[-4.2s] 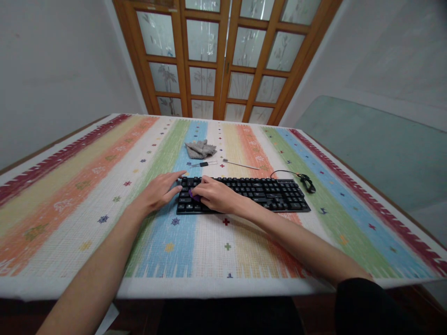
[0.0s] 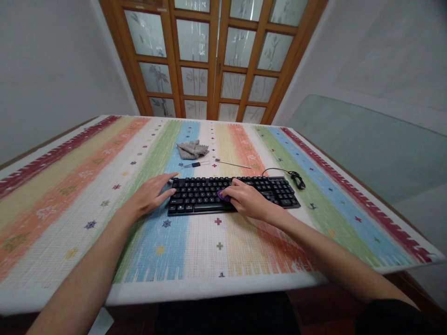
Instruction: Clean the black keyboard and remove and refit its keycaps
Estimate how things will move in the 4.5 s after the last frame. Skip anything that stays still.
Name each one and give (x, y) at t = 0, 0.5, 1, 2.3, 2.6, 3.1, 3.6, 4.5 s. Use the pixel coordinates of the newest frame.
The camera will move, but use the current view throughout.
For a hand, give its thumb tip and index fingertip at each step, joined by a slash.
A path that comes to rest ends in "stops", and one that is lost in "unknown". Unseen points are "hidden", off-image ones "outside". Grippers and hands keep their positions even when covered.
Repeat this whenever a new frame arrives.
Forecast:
purple cleaning cloth: (223, 195) (230, 195) (235, 195) (225, 192) (226, 192) (230, 188) (234, 195) (245, 187)
right hand: (232, 197)/(223, 201) (242, 195)/(228, 198) (247, 195)/(234, 199) (231, 191)/(223, 196) (234, 192)/(225, 196) (237, 188)/(229, 193) (242, 194)/(235, 199) (252, 188)/(242, 191)

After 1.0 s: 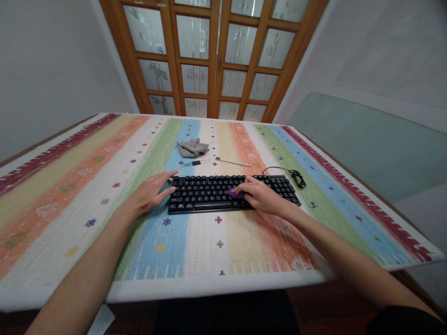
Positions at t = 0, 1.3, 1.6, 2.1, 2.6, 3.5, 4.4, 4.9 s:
purple cleaning cloth: (235, 194) (225, 191) (226, 191) (231, 187) (234, 194) (246, 186) (252, 193) (260, 193)
right hand: (247, 194)/(234, 197) (232, 189)/(224, 194) (235, 191)/(226, 195) (238, 186)/(229, 191) (242, 193)/(235, 198) (253, 186)/(242, 189) (261, 192)/(250, 195) (266, 193)/(259, 198)

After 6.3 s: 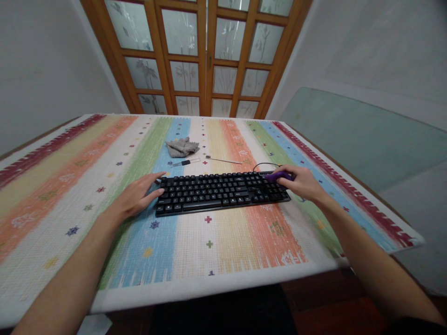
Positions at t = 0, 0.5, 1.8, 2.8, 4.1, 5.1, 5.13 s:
purple cleaning cloth: (278, 176) (272, 183) (273, 181) (283, 178) (291, 189) (185, 193) (181, 193)
right hand: (278, 179)/(272, 178) (269, 181)/(267, 179) (269, 184)/(272, 181) (276, 179)/(280, 176) (282, 183)/(289, 184) (182, 193)/(185, 188) (177, 194)/(179, 189)

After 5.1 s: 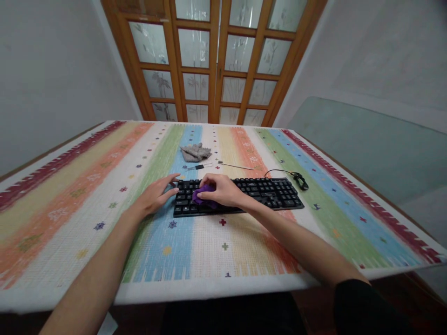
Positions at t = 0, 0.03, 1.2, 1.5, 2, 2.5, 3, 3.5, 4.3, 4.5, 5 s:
purple cleaning cloth: (203, 195) (199, 195) (191, 188) (199, 198) (194, 195) (204, 200) (208, 198) (212, 203) (218, 205) (225, 204) (223, 203)
right hand: (200, 195)/(202, 190) (195, 196)/(197, 191) (187, 194)/(189, 191) (193, 195)/(194, 193) (192, 201)/(192, 197) (200, 201)/(200, 198) (202, 196)/(204, 195) (206, 200)/(206, 198) (215, 199)/(216, 198) (218, 197)/(222, 197) (219, 200)/(219, 198)

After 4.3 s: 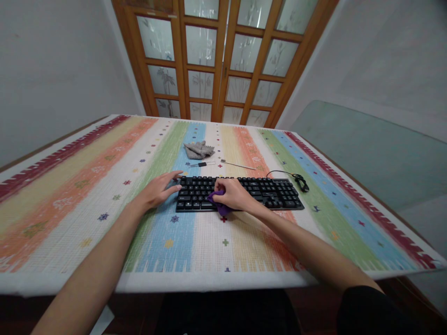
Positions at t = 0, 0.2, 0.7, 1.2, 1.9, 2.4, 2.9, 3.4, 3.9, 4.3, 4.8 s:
purple cleaning cloth: (219, 202) (226, 201) (224, 200) (228, 202) (235, 202) (237, 202) (241, 202) (247, 202) (248, 201) (252, 203) (258, 197)
right hand: (216, 196)/(218, 195) (220, 195)/(224, 194) (220, 197)/(221, 195) (225, 197)/(227, 195) (229, 195)/(232, 195) (232, 196)/(234, 194) (237, 197)/(239, 195) (241, 195)/(244, 194) (243, 193)/(246, 192) (247, 197)/(249, 195) (251, 189)/(254, 190)

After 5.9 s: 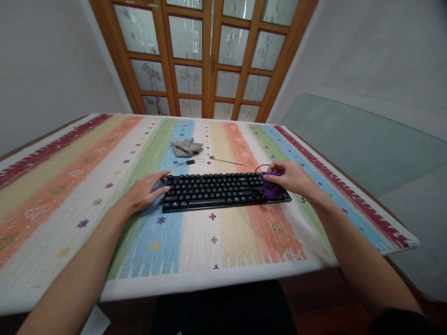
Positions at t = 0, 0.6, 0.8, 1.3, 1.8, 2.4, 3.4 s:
purple cleaning cloth: (272, 186) (269, 196) (270, 196) (276, 191) (276, 189) (281, 185) (291, 190)
right hand: (264, 177)/(267, 177) (259, 191)/(263, 190) (261, 190)/(265, 189) (267, 185)/(270, 184) (272, 187)/(273, 186) (278, 186)/(277, 184) (283, 184)/(289, 184)

